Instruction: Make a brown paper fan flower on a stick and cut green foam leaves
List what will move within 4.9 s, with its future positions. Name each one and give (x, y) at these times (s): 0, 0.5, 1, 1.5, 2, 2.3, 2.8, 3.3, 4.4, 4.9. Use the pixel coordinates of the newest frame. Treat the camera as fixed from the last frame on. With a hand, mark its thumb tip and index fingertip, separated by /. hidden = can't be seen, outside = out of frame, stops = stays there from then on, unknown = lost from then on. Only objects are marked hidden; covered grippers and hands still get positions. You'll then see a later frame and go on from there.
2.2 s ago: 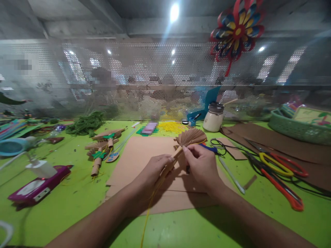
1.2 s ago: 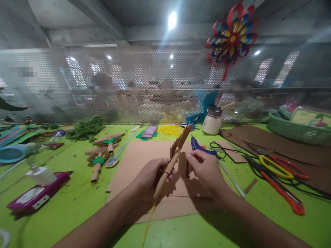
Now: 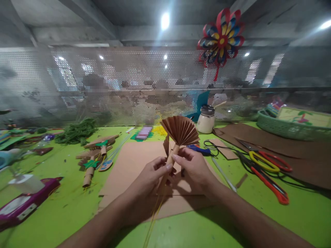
brown paper fan flower on a stick: (175, 148) (165, 141) (158, 136) (158, 137) (161, 139) (163, 140) (167, 145) (167, 144) (160, 140) (160, 141)
small folded brown paper piece: (183, 172) (183, 172) (183, 172) (183, 170) (171, 161) (173, 157) (175, 159) (176, 157) (178, 176) (178, 176)
blue hot glue gun: (198, 149) (198, 149) (198, 149) (198, 149) (198, 149) (198, 149) (198, 149) (198, 149) (191, 146) (192, 148)
left hand: (174, 166)/(176, 163) (166, 158)/(166, 159) (158, 153)/(159, 153) (158, 153)/(158, 153) unknown
right hand: (173, 156)/(172, 155) (171, 156)/(169, 159) (187, 148)/(185, 152) (185, 171)/(183, 174) (180, 162)/(171, 166) (179, 157)/(173, 160) (179, 160)/(175, 161) (179, 157)/(177, 158) (186, 153)/(185, 155) (198, 152)/(195, 149)

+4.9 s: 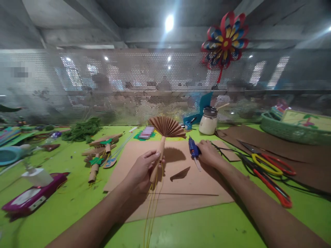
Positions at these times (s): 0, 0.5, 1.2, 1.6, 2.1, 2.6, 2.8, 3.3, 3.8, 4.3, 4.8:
brown paper fan flower on a stick: (163, 140) (155, 137) (159, 139) (159, 138) (155, 138) (161, 137) stops
blue hot glue gun: (194, 148) (200, 136) (187, 149) (187, 148) (190, 144) (188, 144) (187, 145) (186, 145) stops
left hand: (161, 154)/(160, 153) (155, 151)/(157, 152) (156, 152)/(153, 146) (157, 154)/(153, 148) (158, 152)/(153, 150) (162, 153)/(161, 151) stops
right hand: (199, 153)/(196, 149) (204, 142)/(193, 146) (190, 152)/(186, 160) (190, 151)/(187, 159) (188, 150)/(187, 154) (190, 147)/(186, 157) (190, 147)/(185, 157) (188, 147)/(187, 159) (187, 146)/(186, 158) stops

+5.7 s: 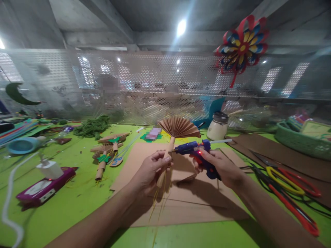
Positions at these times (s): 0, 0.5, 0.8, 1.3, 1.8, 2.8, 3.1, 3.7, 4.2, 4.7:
brown paper fan flower on a stick: (172, 141) (172, 141) (172, 141) (172, 141) (171, 140) (163, 135) (167, 139) (177, 147) (184, 151) (186, 154)
small folded brown paper piece: (187, 180) (187, 180) (187, 180) (187, 180) (187, 180) (187, 180) (183, 186) (188, 167) stops
blue hot glue gun: (197, 150) (197, 150) (199, 148) (198, 149) (199, 148) (214, 158) (217, 161) stops
left hand: (172, 160)/(171, 157) (172, 159)/(170, 156) (171, 159)/(171, 156) (173, 160)/(171, 157) (171, 159)/(170, 156) (166, 154)/(163, 150) (167, 156)/(165, 151) (176, 164)/(174, 160) (175, 169)/(175, 158) (177, 170)/(177, 160)

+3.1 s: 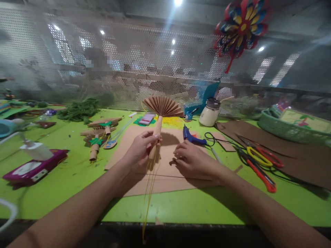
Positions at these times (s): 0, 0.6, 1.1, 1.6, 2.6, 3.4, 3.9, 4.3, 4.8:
brown paper fan flower on a stick: (160, 121) (169, 129) (176, 133) (178, 136) (179, 137) stops
small folded brown paper piece: (175, 162) (181, 144) (178, 144) (178, 145) stops
left hand: (160, 137)/(158, 133) (168, 144)/(167, 142) (168, 149)/(168, 140) (169, 150)/(170, 141) (171, 150)/(169, 145) stops
right hand: (180, 158)/(178, 159) (182, 147)/(180, 149) (182, 145)/(181, 148) (182, 146)/(182, 151) (181, 149)/(179, 151) (181, 148)/(181, 152) stops

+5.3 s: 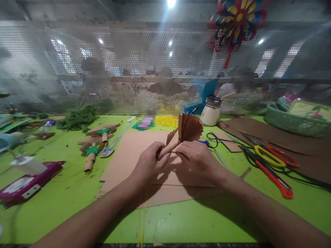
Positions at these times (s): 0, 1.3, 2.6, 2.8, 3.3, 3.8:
brown paper fan flower on a stick: (177, 142) (170, 137) (175, 140) stops
left hand: (166, 156)/(167, 151) (161, 151)/(162, 149) (164, 154)/(164, 151) stops
right hand: (179, 154)/(179, 159) (201, 127)/(200, 132) (191, 134)/(191, 133) (190, 134)/(191, 132) (191, 134)/(191, 133) (195, 129)/(194, 133)

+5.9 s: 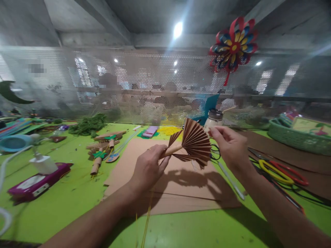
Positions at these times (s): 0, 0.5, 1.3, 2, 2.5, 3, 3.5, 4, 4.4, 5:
brown paper fan flower on a stick: (180, 147) (166, 138) (178, 144) (182, 146) (182, 144) (183, 144) (180, 142) stops
small folded brown paper piece: (183, 157) (172, 144) (185, 155) (192, 157) (192, 151) (192, 148) (190, 150) (191, 148) stops
left hand: (167, 156)/(168, 152) (161, 149)/(160, 145) (172, 157)/(172, 152) (175, 162)/(174, 158) (178, 160)/(175, 155) (181, 159)/(183, 156) (179, 156)/(179, 150) (180, 157)/(182, 152) (180, 157)/(182, 153) (178, 155)/(182, 150)
right hand: (212, 130)/(209, 130) (177, 163)/(180, 176) (172, 154)/(170, 152) (176, 154)/(176, 149) (178, 152)/(177, 154) (183, 150)/(179, 153) (186, 147)/(185, 150) stops

